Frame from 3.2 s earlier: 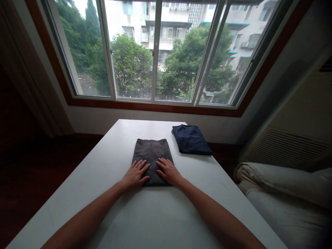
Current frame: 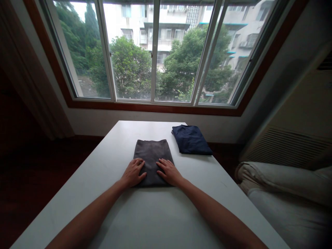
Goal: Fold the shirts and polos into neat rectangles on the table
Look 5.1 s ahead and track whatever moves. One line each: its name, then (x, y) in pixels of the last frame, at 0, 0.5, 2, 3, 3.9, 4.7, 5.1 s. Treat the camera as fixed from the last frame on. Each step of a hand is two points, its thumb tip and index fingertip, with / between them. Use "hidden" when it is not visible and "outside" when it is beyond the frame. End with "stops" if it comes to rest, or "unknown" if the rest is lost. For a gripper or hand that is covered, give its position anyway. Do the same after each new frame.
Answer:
left hand: (146, 173)/(146, 162) (148, 175)/(150, 166) (149, 179)/(152, 169) (146, 172)/(147, 165) (140, 166)/(138, 160) (147, 175)/(148, 166) (144, 170)/(145, 163)

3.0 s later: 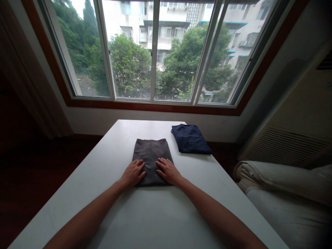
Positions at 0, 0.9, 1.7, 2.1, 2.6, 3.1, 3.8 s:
left hand: (145, 172)/(146, 164) (139, 165)/(137, 160) (146, 174)/(147, 165) (143, 170)/(144, 162) (140, 166)/(139, 159) (145, 173)/(147, 164) (147, 176)/(151, 167)

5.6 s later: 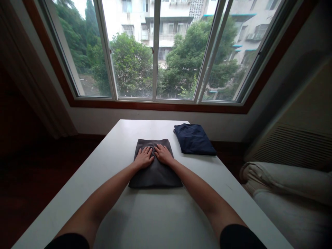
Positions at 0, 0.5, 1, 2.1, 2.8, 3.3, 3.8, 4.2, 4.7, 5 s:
folded dark gray shirt: (155, 162) (155, 162) (155, 162) (155, 162) (154, 162) (156, 156) (190, 194) (198, 105) (195, 139) (194, 139)
left hand: (154, 157)/(152, 149) (154, 147)/(152, 142) (148, 145)/(145, 141) (141, 172)/(139, 160) (137, 183)/(146, 180) (138, 166)/(139, 165) (169, 119)/(162, 122) (186, 92)/(183, 95) (187, 157)/(188, 151) (180, 166)/(183, 161)
right hand: (155, 153)/(154, 147) (154, 146)/(155, 141) (163, 148)/(166, 142) (169, 169)/(169, 160) (177, 187)/(168, 177) (180, 172)/(174, 168) (220, 133)/(217, 133) (232, 93)/(232, 95) (216, 151)/(214, 151) (197, 149)/(197, 144)

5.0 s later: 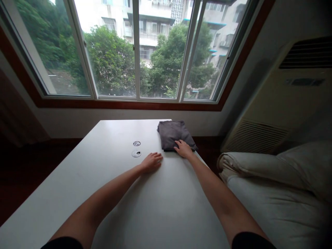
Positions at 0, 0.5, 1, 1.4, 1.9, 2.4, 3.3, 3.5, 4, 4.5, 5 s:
left hand: (161, 164)/(164, 158) (133, 165)/(134, 156) (134, 169)/(131, 157) unknown
right hand: (177, 146)/(177, 140) (137, 165)/(137, 157) (136, 170)/(137, 159) (135, 171)/(137, 159) unknown

